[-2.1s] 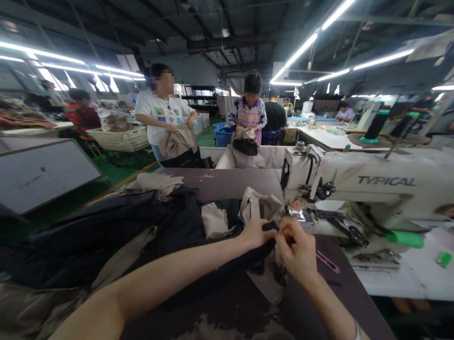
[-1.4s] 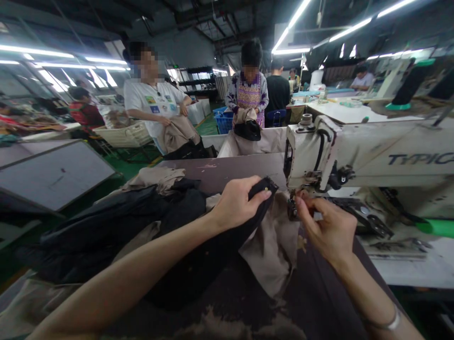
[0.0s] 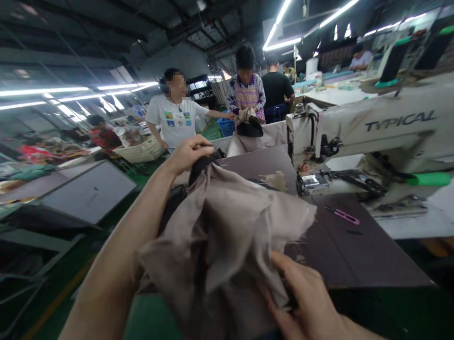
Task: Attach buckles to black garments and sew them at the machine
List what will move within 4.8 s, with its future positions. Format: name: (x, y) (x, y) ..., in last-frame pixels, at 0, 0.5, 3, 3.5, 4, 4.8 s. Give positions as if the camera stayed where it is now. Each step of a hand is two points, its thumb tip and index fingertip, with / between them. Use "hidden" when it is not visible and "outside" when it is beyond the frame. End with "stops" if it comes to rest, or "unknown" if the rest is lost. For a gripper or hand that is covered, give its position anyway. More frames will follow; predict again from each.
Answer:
black garment with beige lining: (216, 241) (223, 240) (253, 235) (266, 238) (270, 242) (266, 249)
left hand: (214, 144)/(216, 149) (209, 249)/(216, 220) (212, 214)/(218, 238) (249, 257)/(246, 231) (258, 246)/(261, 249) (253, 246)/(251, 255)
right hand: (274, 286)/(265, 250) (253, 263)/(241, 228) unknown

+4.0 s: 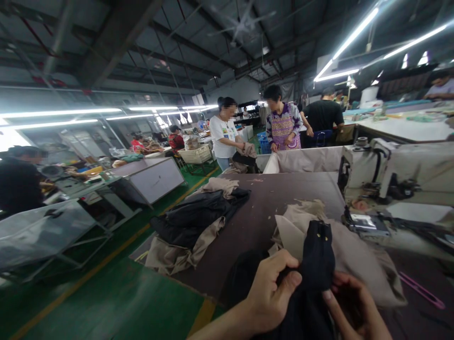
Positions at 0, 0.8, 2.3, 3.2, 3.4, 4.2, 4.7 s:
black garment with beige lining: (312, 274) (302, 280) (308, 285) (319, 297) (319, 298) (322, 297) (322, 290)
left hand: (298, 273)/(299, 278) (290, 271)/(285, 280) (271, 270)/(275, 275) (318, 324)/(313, 294) (320, 319)/(316, 306) (329, 320)/(316, 297) (333, 305)/(341, 289)

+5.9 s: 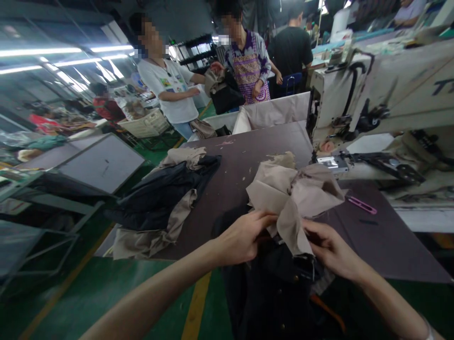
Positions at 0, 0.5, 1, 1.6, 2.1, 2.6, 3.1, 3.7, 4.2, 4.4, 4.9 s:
black garment with beige lining: (284, 250) (281, 245) (276, 245) (275, 245) (274, 246) (280, 246) (279, 251) (280, 248) (285, 254) stops
left hand: (265, 234)/(280, 225) (275, 234)/(280, 229) (283, 217)/(286, 211) (268, 224)/(281, 217) (261, 220)/(261, 221) (256, 240)/(257, 241) (260, 240)/(265, 232) (276, 240)/(284, 232) (290, 250)/(297, 240) (287, 245)/(293, 239) (289, 235)/(290, 231)
right hand: (298, 240)/(284, 224) (283, 243)/(282, 239) (286, 230)/(291, 209) (287, 223)/(286, 220) (301, 217)/(300, 215) (304, 260)/(302, 237) (301, 253)/(309, 256) (302, 263)/(306, 244) (301, 251)/(308, 239) (299, 247)/(305, 229) (300, 239)/(308, 227)

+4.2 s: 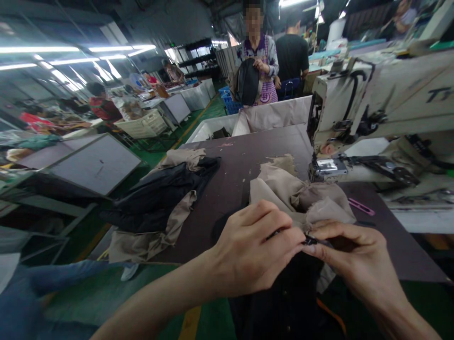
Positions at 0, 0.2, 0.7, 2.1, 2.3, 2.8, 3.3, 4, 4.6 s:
black garment with beige lining: (291, 253) (293, 253) (290, 251) (290, 248) (291, 249) (290, 248) (289, 245) stops
left hand: (296, 249)/(303, 239) (293, 245)/(298, 239) (294, 234)/(295, 231) (302, 230)/(300, 236) (301, 232)/(304, 239) (304, 229)/(312, 231) (308, 215)/(304, 219) (303, 204)/(306, 205) (313, 175)/(313, 176)
right hand: (305, 251)/(312, 238) (304, 247)/(309, 229) (304, 239)/(312, 227) (313, 244)/(316, 238) (312, 247)/(313, 241) (309, 239)/(309, 237) (308, 244)/(312, 237) (309, 242)/(317, 234) (310, 245)/(320, 236)

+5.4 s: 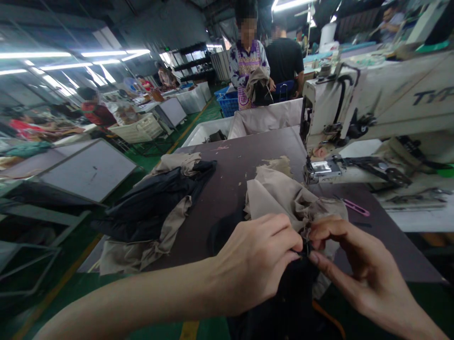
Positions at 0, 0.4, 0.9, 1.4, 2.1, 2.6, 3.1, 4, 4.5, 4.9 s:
left hand: (295, 254)/(297, 253) (290, 259)/(301, 256) (296, 252)/(299, 246) (308, 251)/(298, 250) (297, 232)/(292, 233) (307, 246)/(297, 242) (311, 245)/(307, 246) (317, 242)/(311, 242) (316, 241)/(315, 243) (318, 244)/(316, 240)
right hand: (317, 254)/(317, 244) (327, 263)/(306, 253) (318, 253)/(322, 252) (316, 250)/(345, 248) (314, 250)/(316, 257) (314, 254)/(308, 231) (321, 248)/(320, 238) (326, 237)/(347, 229) (325, 240)/(337, 231) (327, 241)/(336, 243)

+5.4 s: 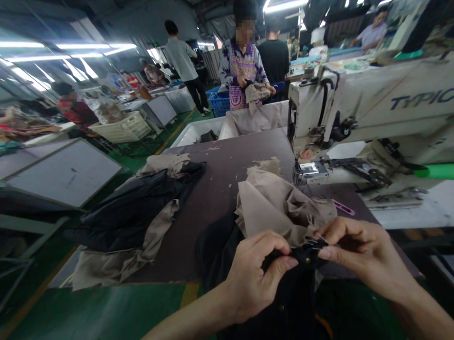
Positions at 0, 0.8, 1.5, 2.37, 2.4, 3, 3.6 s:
left hand: (293, 259)/(288, 259) (294, 248)/(290, 244) (300, 256)/(294, 254) (297, 259)/(304, 251) (297, 256)/(302, 250) (299, 275)/(306, 264) (306, 289)/(305, 274)
right hand: (317, 250)/(328, 253) (312, 246)/(321, 250) (312, 259)/(337, 249) (310, 256)/(346, 252) (310, 256)/(345, 252) (312, 257)/(343, 253) (317, 259)/(350, 262)

